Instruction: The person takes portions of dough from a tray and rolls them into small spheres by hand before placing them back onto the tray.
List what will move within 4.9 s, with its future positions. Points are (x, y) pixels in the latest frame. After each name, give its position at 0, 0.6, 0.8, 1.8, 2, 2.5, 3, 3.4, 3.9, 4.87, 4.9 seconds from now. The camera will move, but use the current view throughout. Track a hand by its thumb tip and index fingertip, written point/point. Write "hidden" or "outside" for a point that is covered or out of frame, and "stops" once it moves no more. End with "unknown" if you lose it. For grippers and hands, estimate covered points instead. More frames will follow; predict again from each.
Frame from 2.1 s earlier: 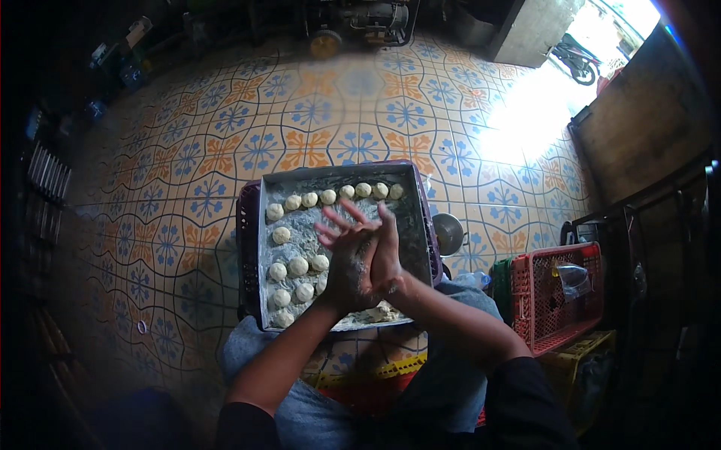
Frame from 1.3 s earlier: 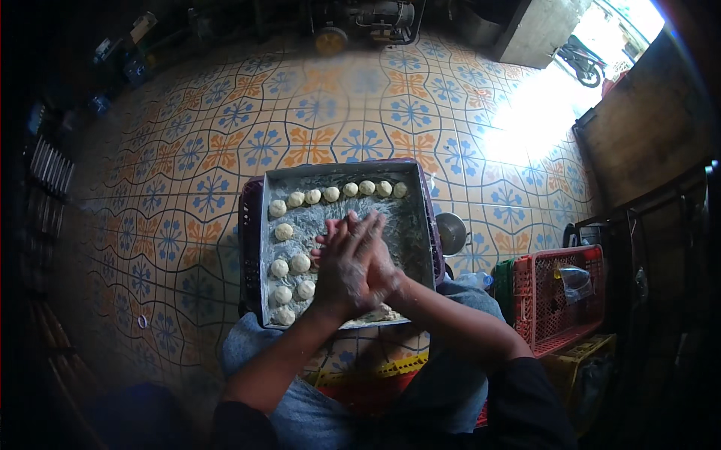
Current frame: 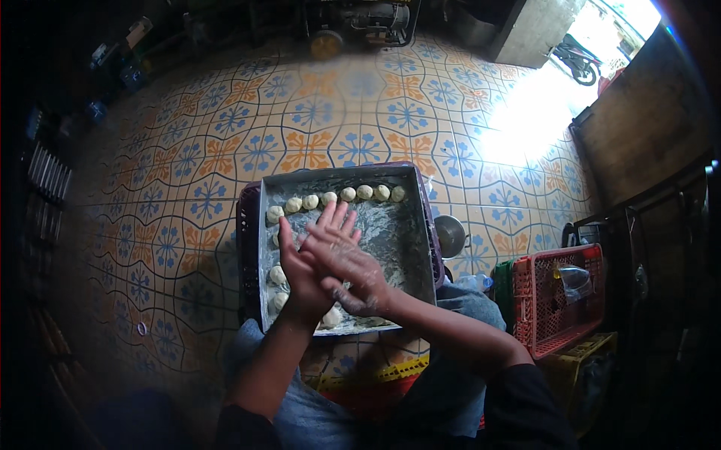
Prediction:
dough ball: hidden (331, 236) (325, 248) (343, 242) (347, 241) (338, 247) (327, 254) (343, 241) hidden hidden hidden
left hand: (288, 225)/(340, 202) (282, 215)/(333, 213) (300, 214)/(332, 208) (289, 227)/(359, 216) (293, 227)/(360, 221) (299, 222)/(372, 222) (278, 221)/(345, 203) (302, 229)/(355, 224) (282, 227)/(355, 213) (296, 227)/(361, 218) (294, 227)/(357, 217)
right hand: (323, 283)/(309, 239) (325, 237)/(320, 226) (328, 245)/(320, 228) (321, 249)/(318, 240) (332, 237)/(331, 233) (319, 263)/(321, 250) (327, 256)/(322, 243) (328, 236)/(327, 227) (320, 265)/(310, 248) (326, 257)/(333, 247) (326, 257)/(330, 246)

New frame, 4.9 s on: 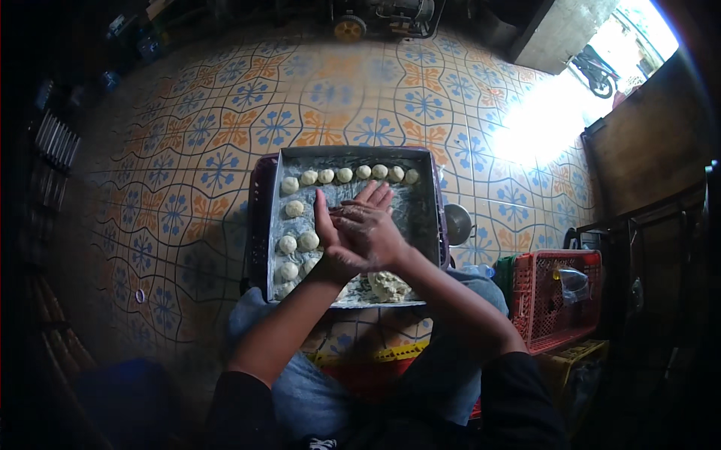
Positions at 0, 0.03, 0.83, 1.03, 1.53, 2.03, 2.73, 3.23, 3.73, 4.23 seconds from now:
dough ball: hidden hidden (371, 213) (353, 216) (315, 222) (289, 227) stops
left hand: (316, 194)/(380, 191) (314, 193)/(377, 189) (332, 186)/(336, 170) (264, 156)/(272, 151) (240, 147)/(250, 142) (231, 148)/(244, 145) (229, 151)/(241, 146) (231, 152)/(244, 150) (261, 154)/(266, 151) (263, 157)/(268, 153)
right hand: (344, 224)/(350, 216) (344, 224)/(348, 215) (371, 189)/(359, 203) (353, 238)/(360, 239) (299, 202)/(292, 190) (297, 229)/(291, 223) (304, 214)/(290, 207) (311, 202)/(306, 200) (306, 209)/(289, 200) (296, 215)/(285, 212)

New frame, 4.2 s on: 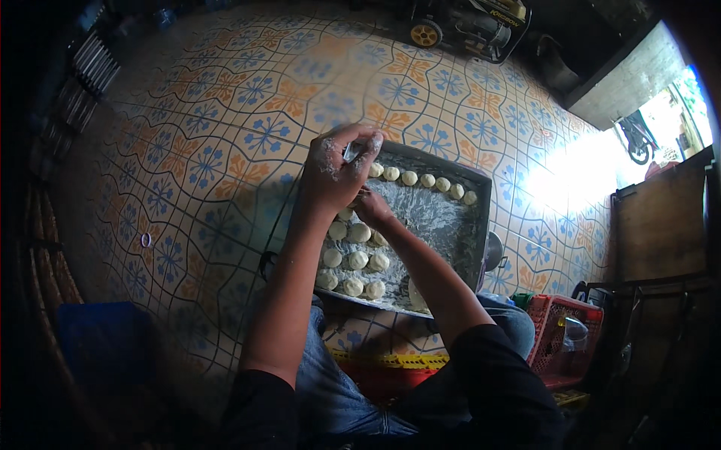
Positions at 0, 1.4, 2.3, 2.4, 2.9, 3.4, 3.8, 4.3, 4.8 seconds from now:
dough ball: (345, 214) (345, 214) (345, 214) (345, 214) (345, 214) (345, 214) (345, 214) (345, 214) (371, 194)
dough ball: hidden (476, 181) (469, 177) (467, 191) (453, 198) (439, 205) stops
small dough piece: hidden (356, 127) (402, 151) (372, 126) (418, 171) (380, 142) (363, 146) (346, 150) (332, 149)
left hand: (377, 139)/(380, 136) (350, 118)/(366, 122) (404, 158)/(399, 160) (383, 138)/(384, 143) (416, 170)/(412, 172) (369, 135)/(367, 146) (388, 144)/(386, 131) (336, 136)/(337, 129) (333, 131)/(337, 123)
right hand: (355, 202)/(344, 196) (469, 179)/(471, 175) (460, 174)/(456, 171) (465, 187)/(461, 183) (437, 161)/(413, 160) (457, 165)/(458, 167) (432, 164)/(432, 149) (361, 199)/(361, 174) (369, 197)/(370, 184)

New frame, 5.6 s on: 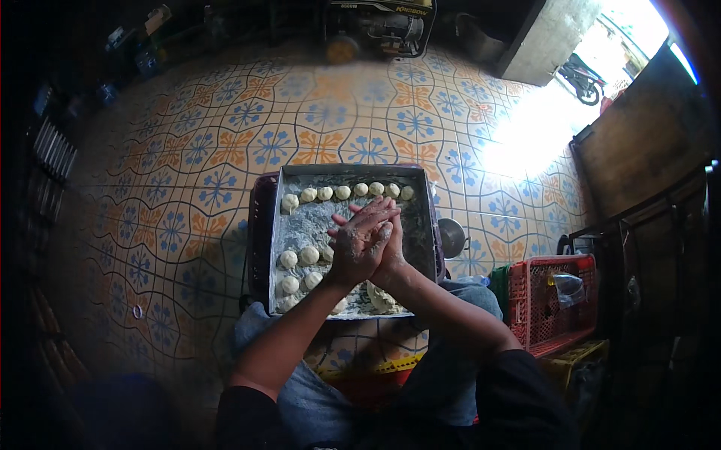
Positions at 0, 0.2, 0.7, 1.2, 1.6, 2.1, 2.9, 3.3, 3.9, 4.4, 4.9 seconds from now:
dough ball: hidden hidden hidden hidden hidden hidden (350, 229) (354, 239) (347, 310) (407, 276) (437, 256)
left hand: (382, 221)/(389, 206) (380, 226)/(385, 218) (389, 231)/(392, 207) (403, 253)/(409, 217) (348, 208)/(367, 194) (335, 200)/(376, 200) (328, 202)/(365, 204) (324, 200)/(375, 209) (296, 206)/(360, 192) (312, 200)/(377, 196) (329, 204)/(381, 207)
right hand: (385, 204)/(350, 203) (358, 221)/(334, 220) (366, 222)/(337, 219) (391, 212)/(353, 197) (355, 201)/(336, 185) (345, 211)/(337, 189) (343, 206)/(340, 196) (345, 211)/(345, 208) (346, 228)/(339, 209) (336, 258)/(326, 223) (359, 202)/(360, 182)

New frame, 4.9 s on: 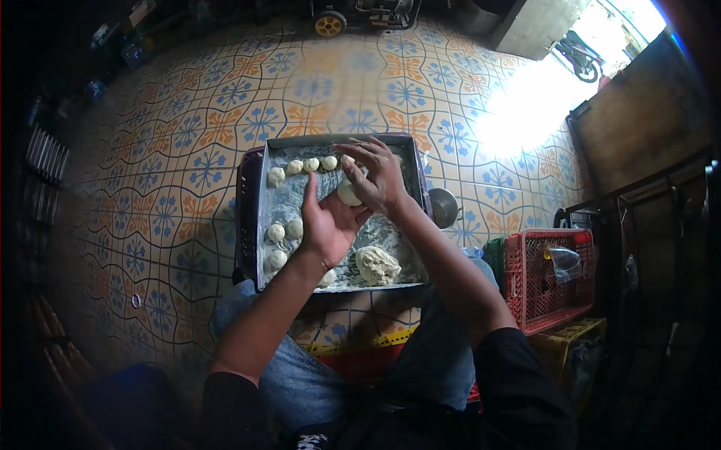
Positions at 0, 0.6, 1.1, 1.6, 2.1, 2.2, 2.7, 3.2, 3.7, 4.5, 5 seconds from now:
left hand: (308, 172)/(364, 172) (278, 180)/(348, 164) (281, 174)/(354, 166) (294, 186)/(365, 182) (274, 177)/(350, 167) (284, 179)/(351, 177) (293, 185)/(352, 185) (280, 183)/(347, 183) (283, 182)/(345, 181) (288, 185)/(364, 177) (285, 189)/(354, 173)
right hand: (339, 168)/(341, 148) (310, 245)/(295, 212) (330, 200)/(322, 175) (319, 224)/(311, 191) (318, 233)/(311, 196) (335, 198)/(331, 173) (330, 211)/(324, 190) (323, 235)/(312, 214) (326, 202)/(318, 180) (337, 183)/(335, 172) (309, 231)/(316, 213)

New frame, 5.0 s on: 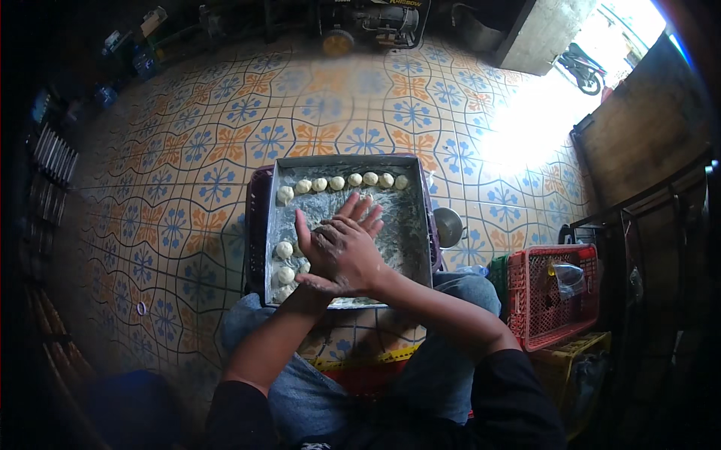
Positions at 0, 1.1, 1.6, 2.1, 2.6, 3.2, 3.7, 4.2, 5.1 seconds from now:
dough ball: (363, 200) (363, 200) (363, 200) (363, 200) (363, 200) (343, 188) (370, 207) (312, 196) (236, 170)
left hand: (296, 208)/(362, 194) (219, 163)/(238, 160) (215, 164)/(234, 160) (222, 163)/(241, 161) (225, 162)/(243, 160) (223, 162)/(242, 161) (231, 160)/(250, 158) (306, 175)/(320, 180) (239, 159)/(238, 153)
right hand: (318, 249)/(325, 232) (322, 240)/(321, 236) (301, 221)/(296, 203) (298, 236)/(288, 229) (294, 231)/(282, 216) (342, 198)/(339, 182) (369, 210)/(364, 203) (330, 200)/(333, 151) (288, 195)/(295, 188)

